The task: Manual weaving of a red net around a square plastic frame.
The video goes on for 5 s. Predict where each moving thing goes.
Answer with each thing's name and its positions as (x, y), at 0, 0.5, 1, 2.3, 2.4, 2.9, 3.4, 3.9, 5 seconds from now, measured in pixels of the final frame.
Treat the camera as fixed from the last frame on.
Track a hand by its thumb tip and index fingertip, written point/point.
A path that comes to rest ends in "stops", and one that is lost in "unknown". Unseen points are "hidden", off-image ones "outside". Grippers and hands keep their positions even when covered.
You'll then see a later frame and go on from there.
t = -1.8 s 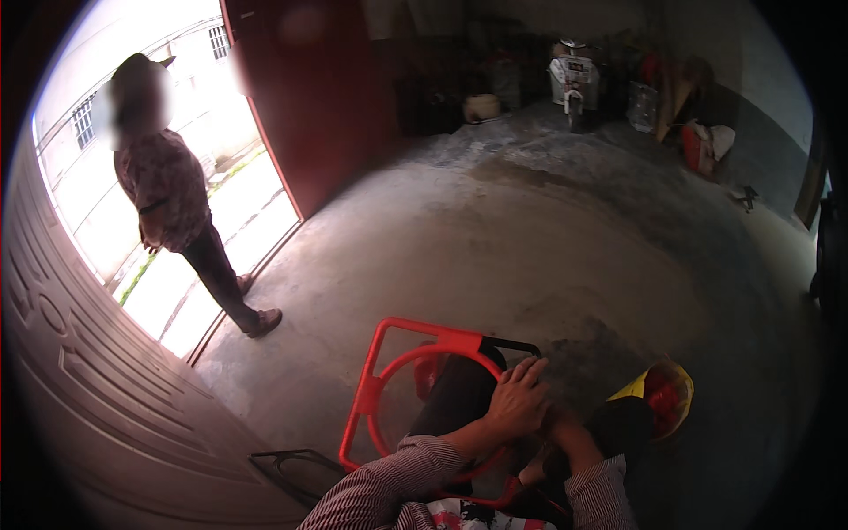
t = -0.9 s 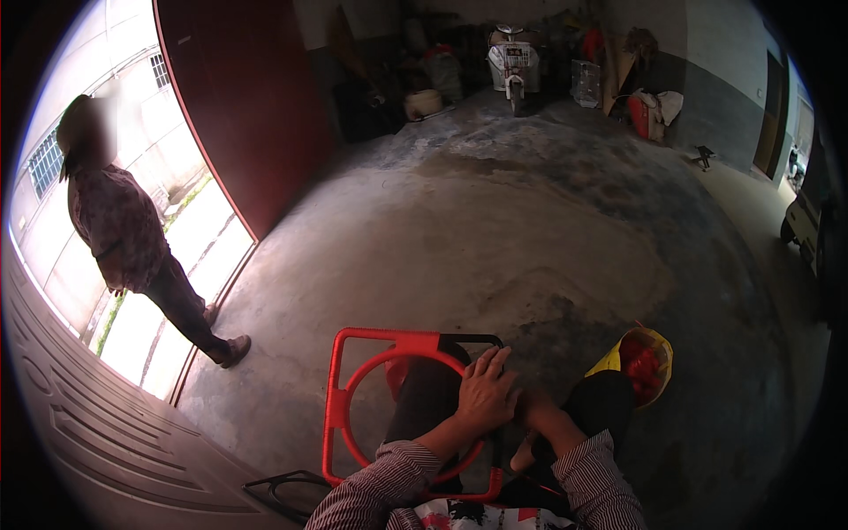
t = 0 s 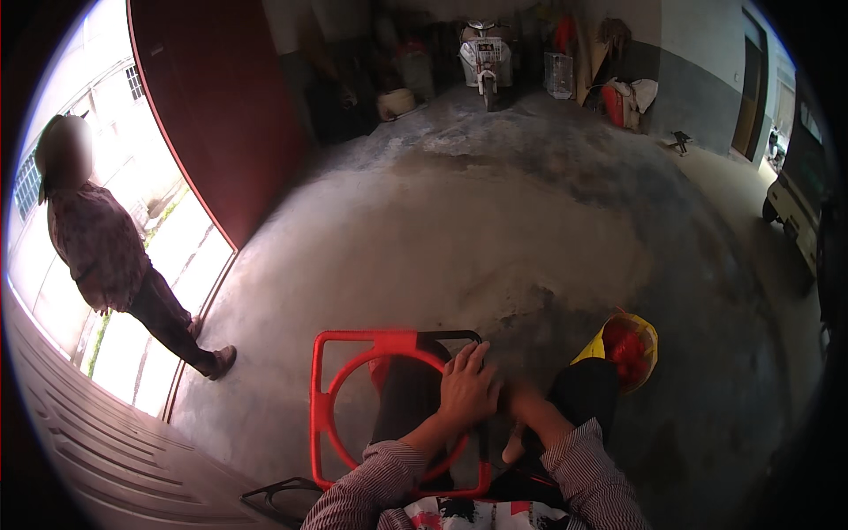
square frame with inner ring, partly wrapped in red cord: (399, 411) (397, 410) (398, 409) (393, 410) (394, 411) (384, 411) (384, 415) (385, 414) (377, 411)
bundle of red cord: hidden hidden hidden hidden hidden (558, 343) (559, 347) (564, 351) (572, 354)
left hand: (496, 384)/(493, 369) (494, 384)/(491, 368) (496, 385)/(493, 369) (492, 384)/(490, 370) (493, 387)/(491, 371) (465, 379)/(462, 365) (448, 373)/(446, 359) (447, 372)/(444, 358) (460, 372)/(455, 358)
right hand: (499, 402)/(496, 398) (496, 401)/(496, 399) (497, 402)/(498, 401) (498, 404)/(498, 403) (498, 405)/(499, 403) (576, 320)/(567, 316) (581, 321)/(573, 318) (585, 324)/(577, 321) (589, 326)/(581, 324)

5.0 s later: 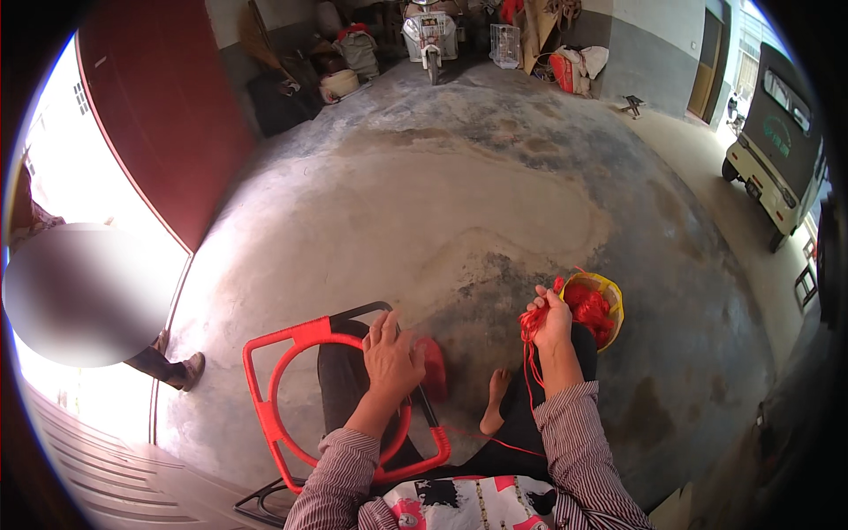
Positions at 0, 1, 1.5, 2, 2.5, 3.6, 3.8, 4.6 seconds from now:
bundle of red cord: (535, 318) (533, 316) (525, 319) (511, 332) hidden hidden hidden hidden
right hand: (550, 288)/(540, 286) (543, 290)/(537, 290) (534, 290)/(527, 291) (512, 299)/(506, 302) (427, 362)/(417, 363) (405, 348)/(399, 357) (406, 347)/(402, 357) (412, 363)/(406, 371)

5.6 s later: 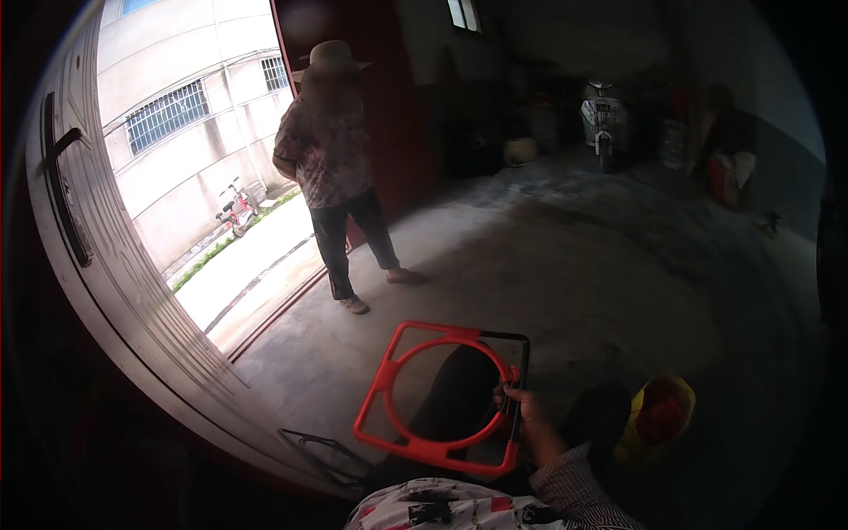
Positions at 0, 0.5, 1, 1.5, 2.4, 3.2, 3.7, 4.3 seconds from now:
left hand: (141, 351)/(134, 357) (148, 373)/(139, 377) (147, 404)/(136, 407) (141, 437)/(129, 440) (136, 482)/(122, 486) (218, 422)/(177, 400) (346, 355)/(312, 321) (184, 388)/(138, 369)

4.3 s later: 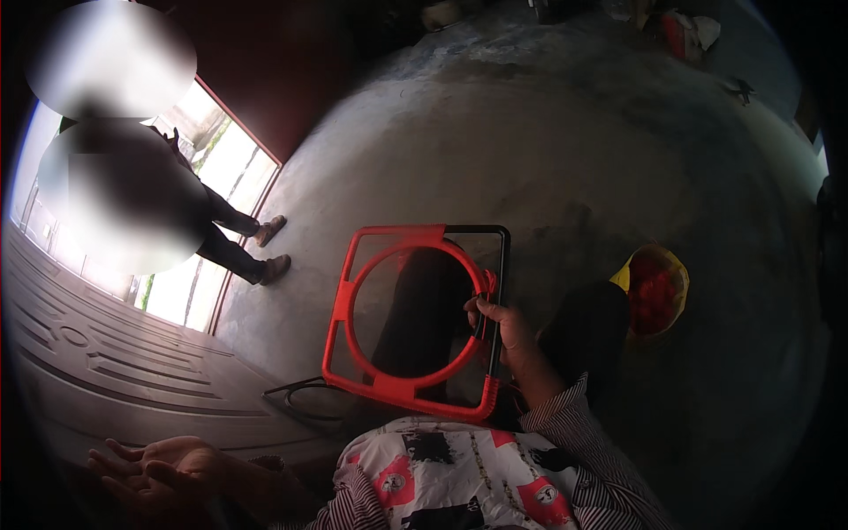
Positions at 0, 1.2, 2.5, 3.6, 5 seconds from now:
square frame with inner ring, partly wrapped in red cord: (417, 314) (466, 304) (454, 278) (461, 284) (470, 301)
bundle of red cord: (486, 286) (542, 295) (557, 297) stops
left hand: (139, 463)/(104, 471) (146, 404)/(119, 397) (384, 241)/(398, 246) (390, 244)/(402, 254) (394, 265)/(418, 257)
right hand: (480, 299)/(469, 305) (541, 296)/(530, 300) (545, 318)/(539, 317) (551, 315)/(545, 310) (558, 307)/(550, 308)

